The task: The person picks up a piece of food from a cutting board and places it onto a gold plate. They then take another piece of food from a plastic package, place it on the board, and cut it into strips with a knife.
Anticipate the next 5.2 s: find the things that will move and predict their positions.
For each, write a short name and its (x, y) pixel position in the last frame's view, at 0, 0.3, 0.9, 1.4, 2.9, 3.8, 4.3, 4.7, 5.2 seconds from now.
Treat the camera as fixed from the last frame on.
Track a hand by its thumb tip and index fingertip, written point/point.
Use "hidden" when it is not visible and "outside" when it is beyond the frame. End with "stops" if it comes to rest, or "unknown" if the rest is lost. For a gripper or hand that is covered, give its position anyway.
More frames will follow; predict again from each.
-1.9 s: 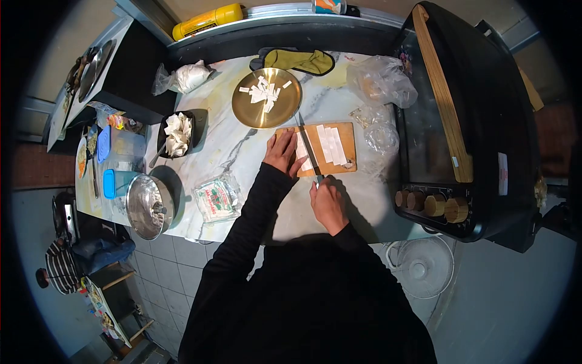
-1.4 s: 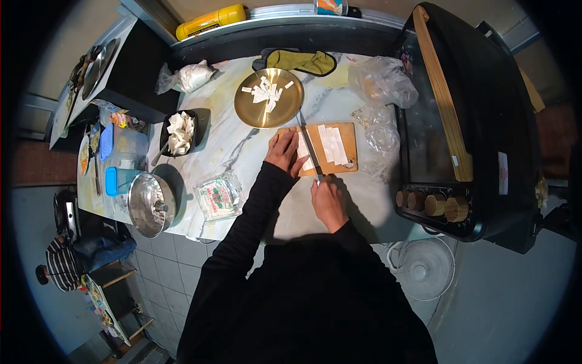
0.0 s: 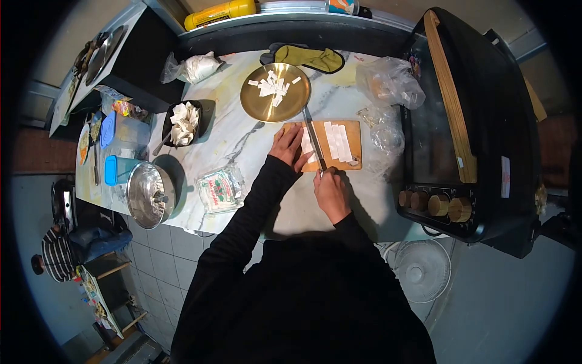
right hand: (317, 171)/(327, 175) (318, 176)/(327, 179) (319, 178)/(326, 183) (321, 180)/(327, 188) (316, 179)/(325, 181) (316, 177)/(326, 182) (314, 170)/(323, 174) (315, 176)/(325, 180) (316, 175)/(325, 181)

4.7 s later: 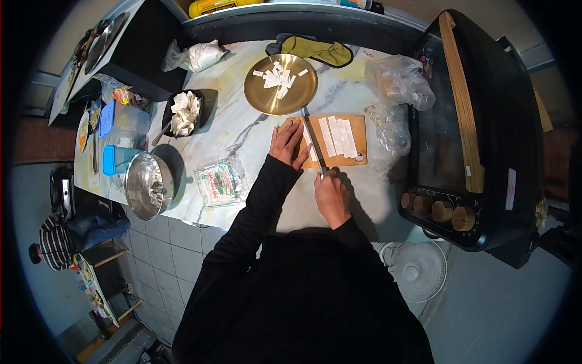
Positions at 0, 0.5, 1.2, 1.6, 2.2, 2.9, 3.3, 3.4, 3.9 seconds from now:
kitchen knife: (315, 143) (316, 143) (315, 144) (314, 143) (315, 144) (322, 170) (327, 185) (327, 185) (317, 151)
right hand: (318, 172)/(328, 177) (319, 172)/(328, 178) (319, 174)/(327, 180) (318, 172)/(326, 177) (318, 174)/(327, 178) (327, 200)/(335, 204) (334, 215)/(342, 218) (333, 215)/(341, 219) (322, 183)/(329, 186)

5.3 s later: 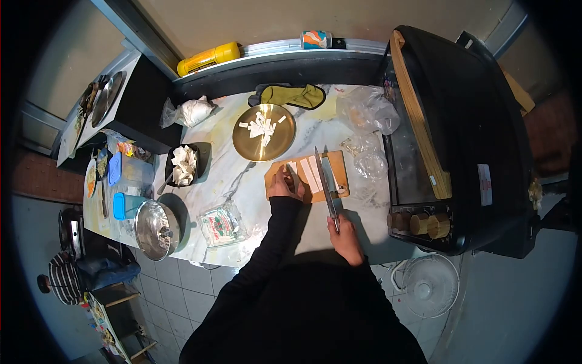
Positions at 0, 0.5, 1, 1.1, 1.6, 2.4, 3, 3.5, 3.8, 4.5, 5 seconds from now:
kitchen knife: (326, 188) (324, 188) (342, 185) (346, 183) (350, 185) (341, 184) (318, 185) (315, 178) stops
white food strip: (293, 171) (297, 184) (305, 177) (306, 177) (307, 169) (295, 173) (292, 174) (294, 166) stops
left hand: (299, 183)/(283, 162) (294, 188)/(289, 169) (297, 184)/(294, 168) (297, 183)/(295, 167) (312, 180)/(311, 171) (294, 180)/(291, 172) (296, 180)/(291, 169) (306, 180)/(304, 165) stops
right hand: (329, 217)/(334, 222) (327, 217)/(333, 222) (337, 213)/(340, 219) (340, 212)/(342, 217) (343, 214)/(343, 217) (337, 213)/(338, 219) (323, 213)/(329, 215) (317, 207)/(324, 206) stops

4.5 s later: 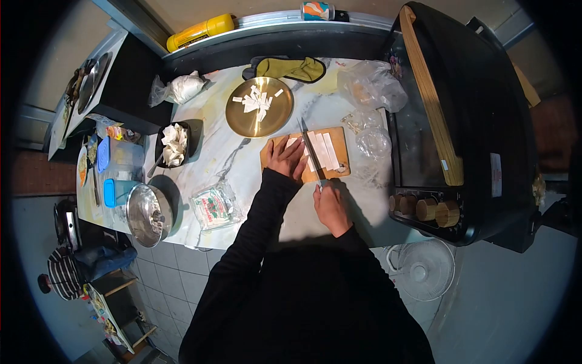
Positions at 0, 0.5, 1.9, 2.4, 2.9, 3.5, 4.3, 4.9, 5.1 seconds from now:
kitchen knife: (313, 155) (313, 155) (316, 170) (321, 188) (322, 188) (318, 173) (312, 151) (343, 163) (343, 167)
right hand: (315, 185)/(323, 188) (316, 186)/(324, 189) (320, 203)/(326, 208) (326, 221)/(332, 225) (327, 220)/(334, 224) (322, 204)/(328, 208) (317, 180)/(323, 185) (343, 194)/(346, 200) (343, 197)/(346, 204)

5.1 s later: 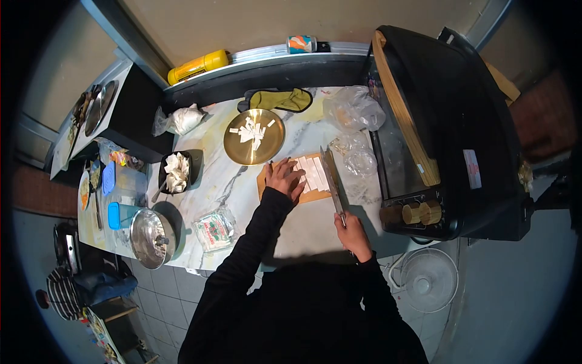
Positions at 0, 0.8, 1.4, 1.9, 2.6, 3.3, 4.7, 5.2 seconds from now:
kitchen knife: (334, 187) (318, 182) (311, 173) (312, 174) (314, 175) (316, 175) (309, 176) (308, 175)
right hand: (335, 214)/(340, 221) (321, 210)/(327, 214) (317, 200)/(324, 203) (317, 200)/(324, 203) (319, 201)/(326, 206) (321, 200)/(328, 206) (312, 203)/(319, 206) (312, 203)/(319, 205)

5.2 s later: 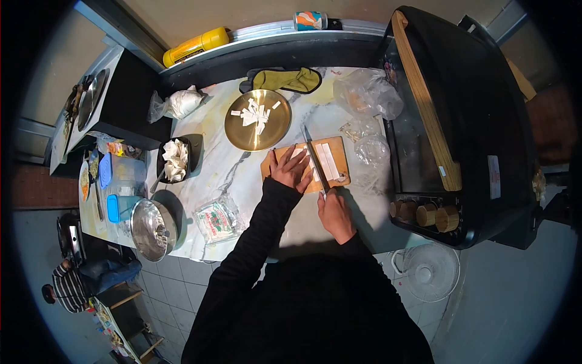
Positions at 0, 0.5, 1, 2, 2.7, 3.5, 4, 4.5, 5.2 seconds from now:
kitchen knife: (316, 163) (316, 162) (315, 161) (315, 161) (316, 162) (317, 163) (321, 180) (326, 199) (318, 168)
right hand: (319, 193)/(327, 196) (320, 192)/(328, 194) (319, 193)/(328, 196) (320, 192)/(327, 195) (319, 192)/(328, 196) (319, 193)/(327, 198) (324, 212)/(331, 218) (330, 230)/(335, 236) (321, 198)/(328, 205)

